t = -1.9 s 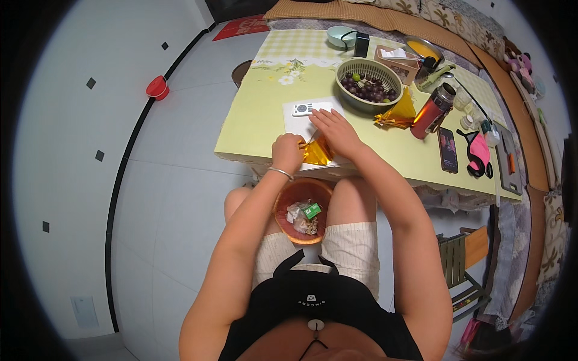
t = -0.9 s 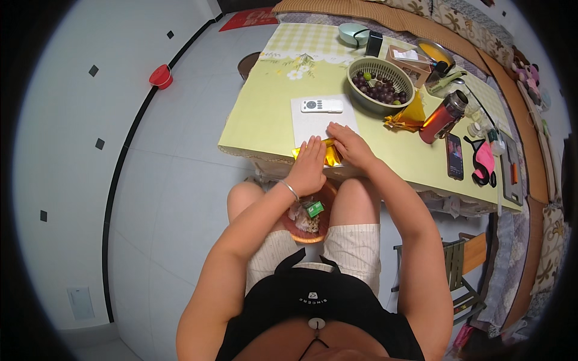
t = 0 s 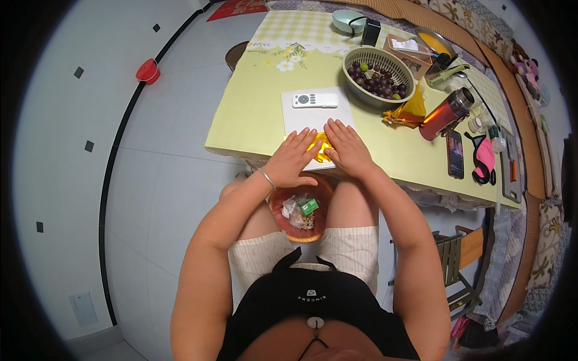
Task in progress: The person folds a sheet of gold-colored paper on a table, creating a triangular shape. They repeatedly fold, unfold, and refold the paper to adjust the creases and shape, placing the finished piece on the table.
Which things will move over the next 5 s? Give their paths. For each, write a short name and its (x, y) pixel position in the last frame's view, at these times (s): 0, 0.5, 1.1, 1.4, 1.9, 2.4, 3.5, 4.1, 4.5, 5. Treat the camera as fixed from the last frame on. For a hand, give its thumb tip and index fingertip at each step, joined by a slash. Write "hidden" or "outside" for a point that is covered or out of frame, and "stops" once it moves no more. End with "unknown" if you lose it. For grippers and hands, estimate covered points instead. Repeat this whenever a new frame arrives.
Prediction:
gold foil paper sheet: (319, 147) (319, 147) (320, 150) (321, 146) (318, 163) (314, 123) (316, 122) (414, 95) (416, 105) (415, 105)
left hand: (317, 183)/(319, 140) (307, 193)/(322, 161) (328, 178)/(315, 131) (317, 175)/(303, 135) (295, 165)/(296, 155) (284, 127)/(283, 127) (288, 124)/(288, 123) (289, 121)/(290, 113) (287, 121)/(288, 114) (304, 145)/(301, 131)
right hand: (326, 150)/(327, 125) (324, 160)/(327, 126) (320, 173)/(324, 131) (331, 164)/(339, 131) (346, 162)/(347, 156) (348, 134)/(349, 130) (347, 138)/(345, 140) (405, 119)/(403, 118) (412, 119)/(409, 117) (407, 115)/(404, 118)

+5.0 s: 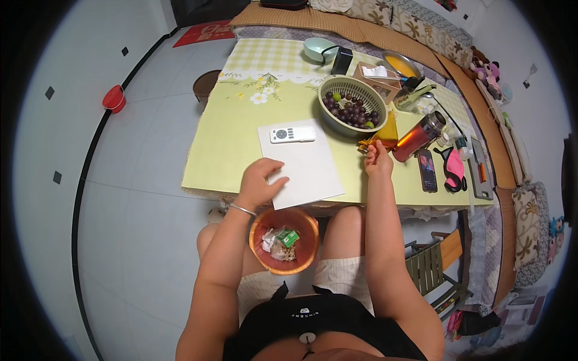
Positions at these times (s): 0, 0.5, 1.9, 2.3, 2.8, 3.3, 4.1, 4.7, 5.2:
gold foil paper sheet with white back: (302, 165) (300, 164) (297, 157) stops
left hand: (285, 180)/(280, 166) (293, 203)/(293, 196) (271, 166)/(264, 149) (309, 194)/(301, 162) (308, 192)/(301, 159) (308, 192)/(302, 167) (304, 190)/(299, 159) (303, 192)/(296, 159) (307, 196)/(298, 161)
right hand: (379, 140)/(376, 144) (342, 164)/(340, 159) (328, 153)/(329, 150) (326, 153)/(327, 151) (327, 151)/(328, 150) (300, 156)/(295, 145) (296, 187)/(302, 153) (294, 187)/(300, 154) (298, 184)/(307, 153)

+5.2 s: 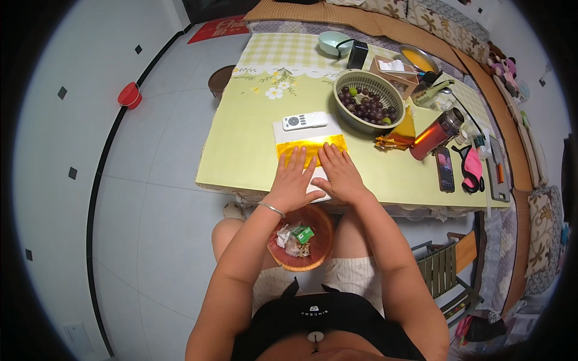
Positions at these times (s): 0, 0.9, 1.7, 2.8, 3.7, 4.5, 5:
gold foil paper sheet with white back: (312, 151) (308, 150) (311, 150) (310, 154) (312, 157) (316, 162) (315, 162)
left hand: (322, 193)/(313, 157) (281, 153)/(276, 144) (276, 149)/(276, 145) (280, 148)/(277, 144) (278, 157)/(279, 160) (280, 170)/(275, 172) (284, 170)/(288, 162)
right hand: (313, 180)/(323, 149) (322, 168)/(334, 142) (337, 145)/(342, 133) (338, 145)/(341, 136) (344, 144)/(343, 149) (345, 157)/(348, 161) (345, 158)/(350, 158)

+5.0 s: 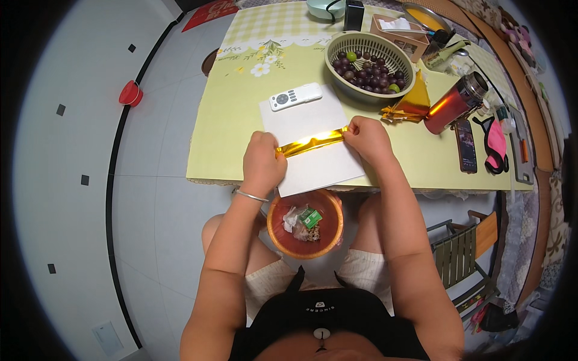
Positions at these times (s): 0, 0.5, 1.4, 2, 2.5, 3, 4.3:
gold foil paper sheet with white back: (312, 143) (309, 141) (309, 143) (312, 139) (321, 140) (305, 133) (292, 141)
left hand: (278, 155)/(280, 145) (288, 157)/(305, 143) (324, 186)/(288, 144) (317, 162)/(297, 134) (324, 158)/(315, 150) (320, 132)/(316, 136) (319, 196)/(313, 168)
right hand: (347, 134)/(354, 134) (308, 177)/(313, 137) (319, 176)/(329, 131) (372, 122)/(367, 121) (375, 118)/(367, 119) (361, 116)/(353, 111) (327, 179)/(317, 162)

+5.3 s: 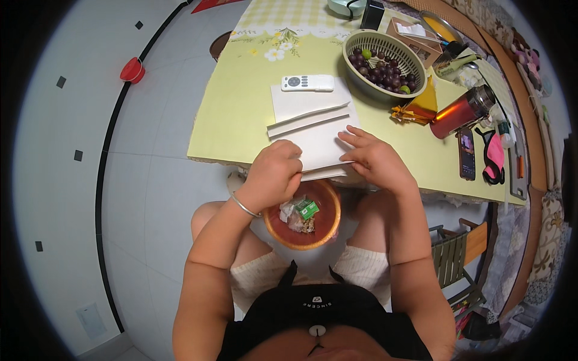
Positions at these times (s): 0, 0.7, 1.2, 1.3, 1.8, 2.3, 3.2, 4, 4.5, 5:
gold foil paper sheet with white back: (312, 142) (318, 141) (320, 138) (320, 135) (315, 129) (317, 129) (319, 126) (316, 125) (322, 136) (317, 130)
left hand: (294, 175)/(294, 173) (290, 168)/(290, 164) (291, 139)/(288, 136) (289, 136)/(285, 131) (334, 172)/(321, 130) (334, 170)/(320, 127) (329, 171)/(328, 130) (300, 155)/(285, 118) (326, 174)/(319, 146) (323, 149)/(315, 149)
right hand: (354, 164)/(348, 159) (348, 158)/(347, 154) (347, 128)/(351, 127) (347, 123)/(353, 123) (344, 120)/(353, 123) (344, 119)/(353, 123) (301, 157)/(314, 118) (332, 155)/(347, 123) (341, 182)/(343, 167) (345, 146)/(349, 146)

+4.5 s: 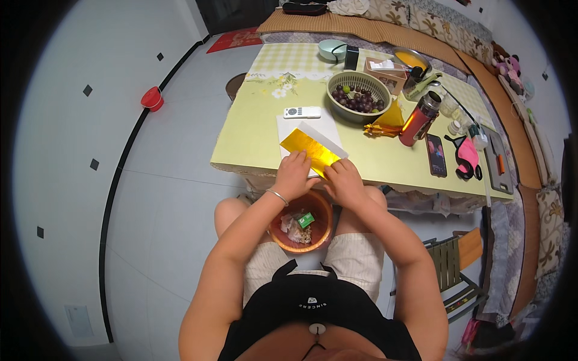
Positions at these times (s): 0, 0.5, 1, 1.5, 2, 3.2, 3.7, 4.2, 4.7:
left hand: (316, 179)/(311, 158) (314, 161)/(308, 161) (312, 155)/(306, 159) (312, 155)/(306, 158) (295, 159)/(293, 155) (297, 177)/(297, 171) (296, 161)/(291, 160) (297, 161)/(292, 160) (297, 174)/(299, 164)
right hand: (328, 185)/(329, 173) (331, 158)/(335, 159) (313, 183)/(319, 154) (312, 184)/(320, 155) (315, 192)/(307, 163) (316, 177)/(319, 172) (316, 171)/(320, 169) (316, 171)/(312, 158) (314, 172)/(312, 156)

